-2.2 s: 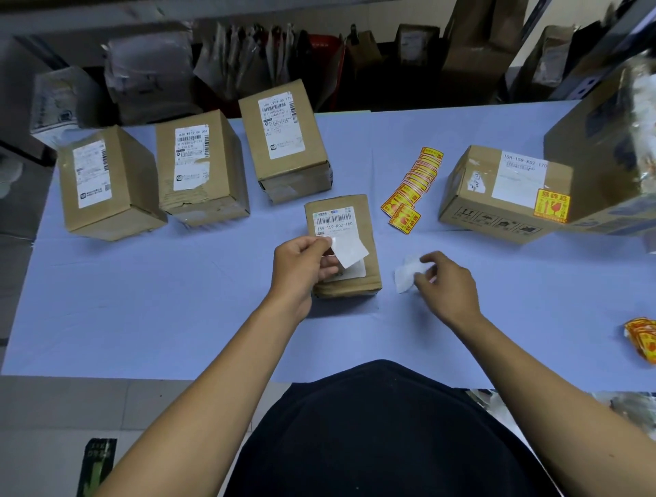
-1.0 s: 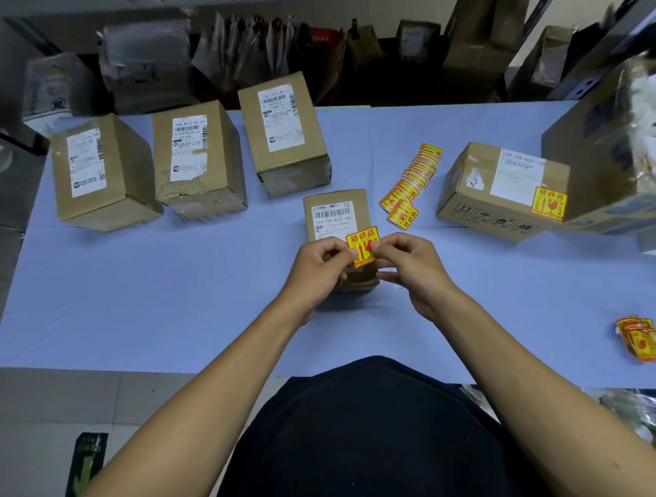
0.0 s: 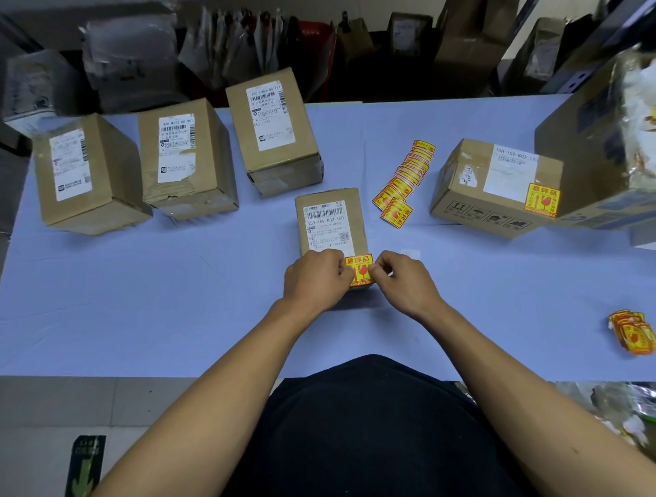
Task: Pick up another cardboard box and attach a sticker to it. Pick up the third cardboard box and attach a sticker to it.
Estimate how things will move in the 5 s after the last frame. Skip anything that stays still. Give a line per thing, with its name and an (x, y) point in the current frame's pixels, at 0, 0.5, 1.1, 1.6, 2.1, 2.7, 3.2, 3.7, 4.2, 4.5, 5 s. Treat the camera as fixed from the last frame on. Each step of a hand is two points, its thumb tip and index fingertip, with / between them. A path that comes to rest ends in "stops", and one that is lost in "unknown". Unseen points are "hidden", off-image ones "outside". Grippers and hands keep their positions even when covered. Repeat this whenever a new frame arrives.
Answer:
small cardboard box: (332, 236) (332, 236) (331, 234) (365, 158) (363, 126) (359, 131) stops
taped cardboard box: (274, 129) (274, 129) (274, 129) (274, 129) (274, 129) (274, 129) (271, 129) (279, 148) (276, 166) (293, 240) (335, 251)
yellow fragile sticker: (359, 270) (359, 269) (354, 269) (384, 193) (379, 151) stops
left hand: (344, 263)/(335, 276) (324, 260)/(303, 232) (317, 232)/(313, 220) (349, 157)/(347, 147) (351, 117)/(345, 116) (276, 120)/(264, 98) (276, 139)/(256, 109) (250, 120)/(240, 137) (245, 135)/(236, 146) (264, 218)/(263, 215) (312, 230)/(306, 230)
right hand: (373, 263)/(378, 278) (346, 255)/(355, 247) (348, 227)/(344, 221) (383, 151)/(376, 155) (378, 113)/(373, 123) (363, 114)/(375, 93) (284, 140)/(290, 106) (282, 113)/(303, 112) (285, 130)/(302, 130) (307, 209)/(321, 197) (352, 226)/(364, 214)

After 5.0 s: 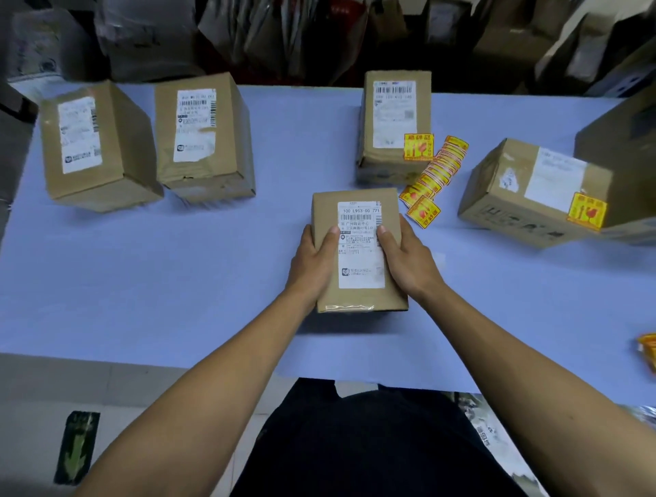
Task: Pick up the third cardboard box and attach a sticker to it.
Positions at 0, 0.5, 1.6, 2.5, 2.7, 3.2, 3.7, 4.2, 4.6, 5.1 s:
yellow fragile sticker: (423, 211) (422, 210) (384, 205) (374, 206) (373, 205) (373, 209) (389, 222) (374, 220) (366, 241) (368, 237)
white sticker backing paper: hidden hidden hidden hidden hidden hidden (397, 220) (407, 227) (428, 281) hidden
left hand: (338, 226)/(328, 225) (369, 238)/(358, 201) (376, 206)/(373, 203) (382, 201)/(378, 199) (381, 200)/(376, 200) (379, 204)/(375, 202) (389, 212)/(397, 219) (367, 216)/(372, 221) (346, 231)/(350, 236) (354, 233)/(358, 238)
right hand: (381, 224)/(391, 212) (421, 217)/(436, 204) (398, 214)/(405, 200) (402, 216)/(403, 226) (401, 214)/(399, 224) (397, 214)/(397, 226) (400, 218)/(398, 229) (426, 233)/(419, 241) (444, 289)/(443, 300) (397, 253)/(392, 247)

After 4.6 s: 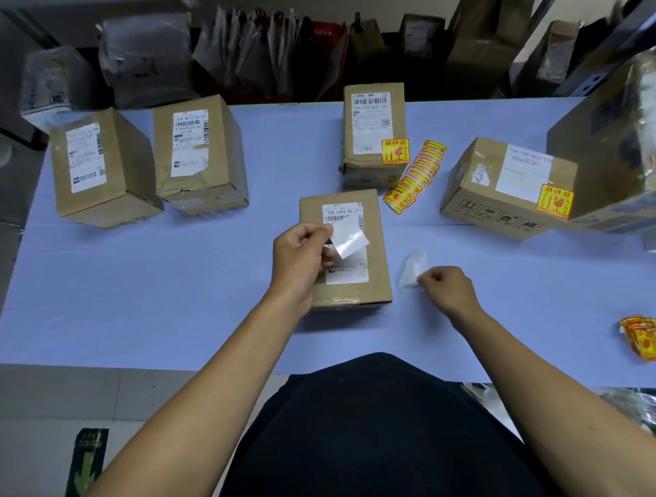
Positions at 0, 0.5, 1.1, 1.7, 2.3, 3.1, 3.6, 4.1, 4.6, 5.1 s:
taped cardboard box: (345, 249) (345, 249) (345, 249) (345, 249) (345, 249) (345, 249) (330, 242) (269, 133) (283, 114) (279, 118)
yellow fragile sticker: (347, 238) (349, 233) (369, 227) (375, 275) (376, 285) (375, 286) (365, 290) (313, 185) (315, 152) (307, 147)
left hand: (328, 230)/(332, 234) (336, 231)/(339, 236) (358, 236)/(359, 240) (358, 275)/(362, 282) (361, 281)/(356, 289) (336, 265)/(308, 233) (319, 241)/(303, 227) (259, 137)/(250, 128) (271, 103)/(267, 108) (246, 111)/(241, 95)
right hand: (428, 282)/(427, 292) (375, 247)/(370, 241) (383, 241)/(384, 239) (388, 276)/(387, 282) (387, 284)/(393, 294) (369, 270)/(389, 249) (357, 239)/(368, 227) (298, 131)/(316, 129) (298, 99)/(309, 112) (291, 103)/(303, 94)

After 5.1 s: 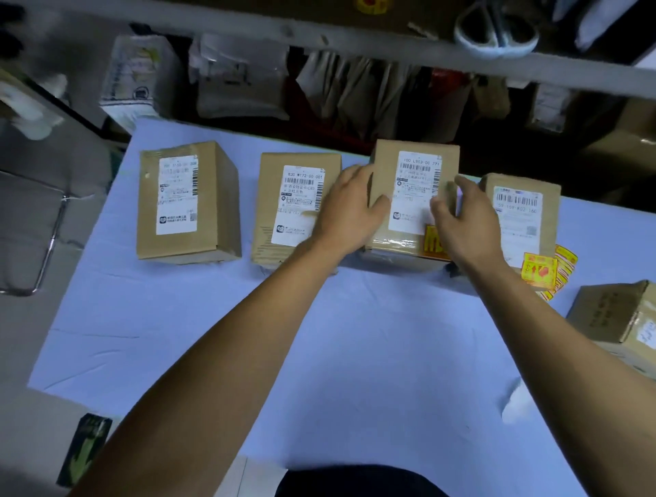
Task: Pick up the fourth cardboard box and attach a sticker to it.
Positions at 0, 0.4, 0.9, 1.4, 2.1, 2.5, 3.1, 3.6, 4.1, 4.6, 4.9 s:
torn cardboard box: (295, 210) (305, 211) (306, 234) (309, 236) (401, 333) (452, 389) (460, 372) stops
yellow fragile sticker: hidden hidden hidden hidden hidden (516, 313) (516, 313) (514, 308) (518, 318) (558, 363) (554, 393)
left hand: (384, 196)/(377, 171) (289, 217)/(280, 182) (289, 241)/(276, 202) (275, 212)/(281, 207) (366, 316)/(371, 297) (440, 377)/(432, 354) (467, 353)/(447, 300) (490, 364)/(476, 311) (491, 363)/(478, 312) (504, 361)/(497, 327) (545, 381)/(538, 364)
right hand: (437, 196)/(447, 181) (322, 216)/(328, 181) (305, 242)/(320, 203) (319, 214)/(332, 209) (440, 327)/(421, 299) (491, 386)/(476, 363) (536, 338)/(527, 330) (510, 314)/(532, 300) (525, 316)/(539, 322) (558, 352)/(564, 352) (563, 390)/(567, 376)

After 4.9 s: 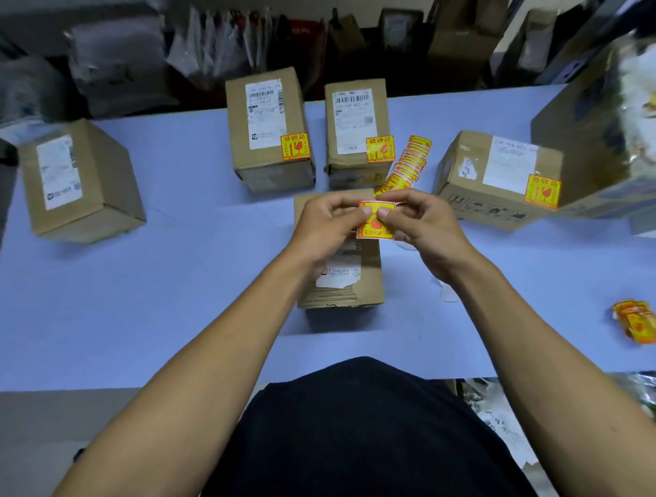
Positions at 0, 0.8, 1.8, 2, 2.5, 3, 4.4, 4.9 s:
yellow fragile sticker: (376, 219) (343, 211) (346, 220) (345, 229) (338, 222) (335, 225) (342, 238) (342, 214)
white sticker backing paper: hidden hidden (350, 218) (347, 228) (372, 234) (402, 269) hidden hidden
left hand: (367, 212)/(366, 205) (344, 216)/(344, 207) (341, 221)/(322, 199) (344, 223)/(349, 223) (313, 219)/(318, 222) (312, 224)/(317, 228) (333, 228)/(335, 235) (332, 229)/(330, 223)
right hand: (379, 213)/(378, 201) (359, 201)/(355, 206) (350, 217)/(343, 226) (349, 221)/(344, 230) (394, 243)/(388, 250) (411, 277)/(411, 275) (348, 239)/(348, 237) (345, 220)/(346, 224)

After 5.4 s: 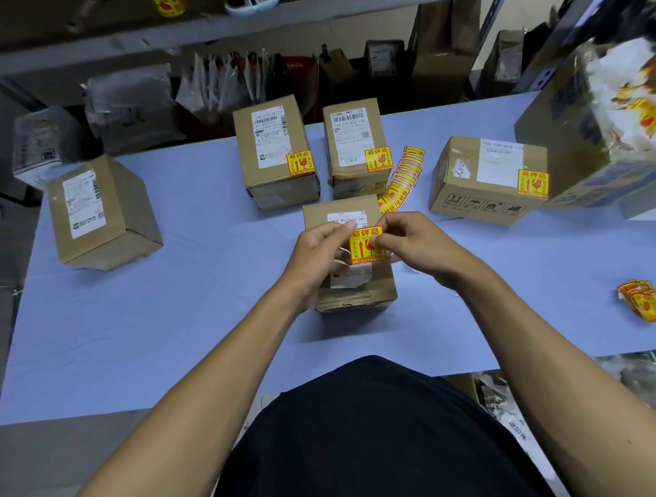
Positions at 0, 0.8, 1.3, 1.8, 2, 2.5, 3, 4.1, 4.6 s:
torn cardboard box: (350, 254) (350, 254) (350, 254) (350, 254) (350, 254) (350, 254) (346, 250) (169, 230) (151, 171)
yellow fragile sticker: (367, 245) (378, 275) (379, 282) (381, 284) (382, 284) (377, 285) (377, 284) (229, 258) (203, 196)
left hand: (352, 225)/(361, 237) (364, 265)/(365, 272) (368, 267)/(364, 278) (373, 271)/(363, 280) (372, 270)/(362, 279) (350, 267)/(327, 232) (342, 256)/(307, 227) (179, 237)/(170, 228) (161, 174)/(162, 175)
right hand: (371, 236)/(374, 244) (387, 270)/(388, 275) (384, 275)/(399, 268) (386, 279)/(406, 280) (386, 280)/(407, 280) (377, 256)/(380, 258) (377, 259)/(399, 242) (213, 226)/(218, 220) (182, 164)/(198, 169)

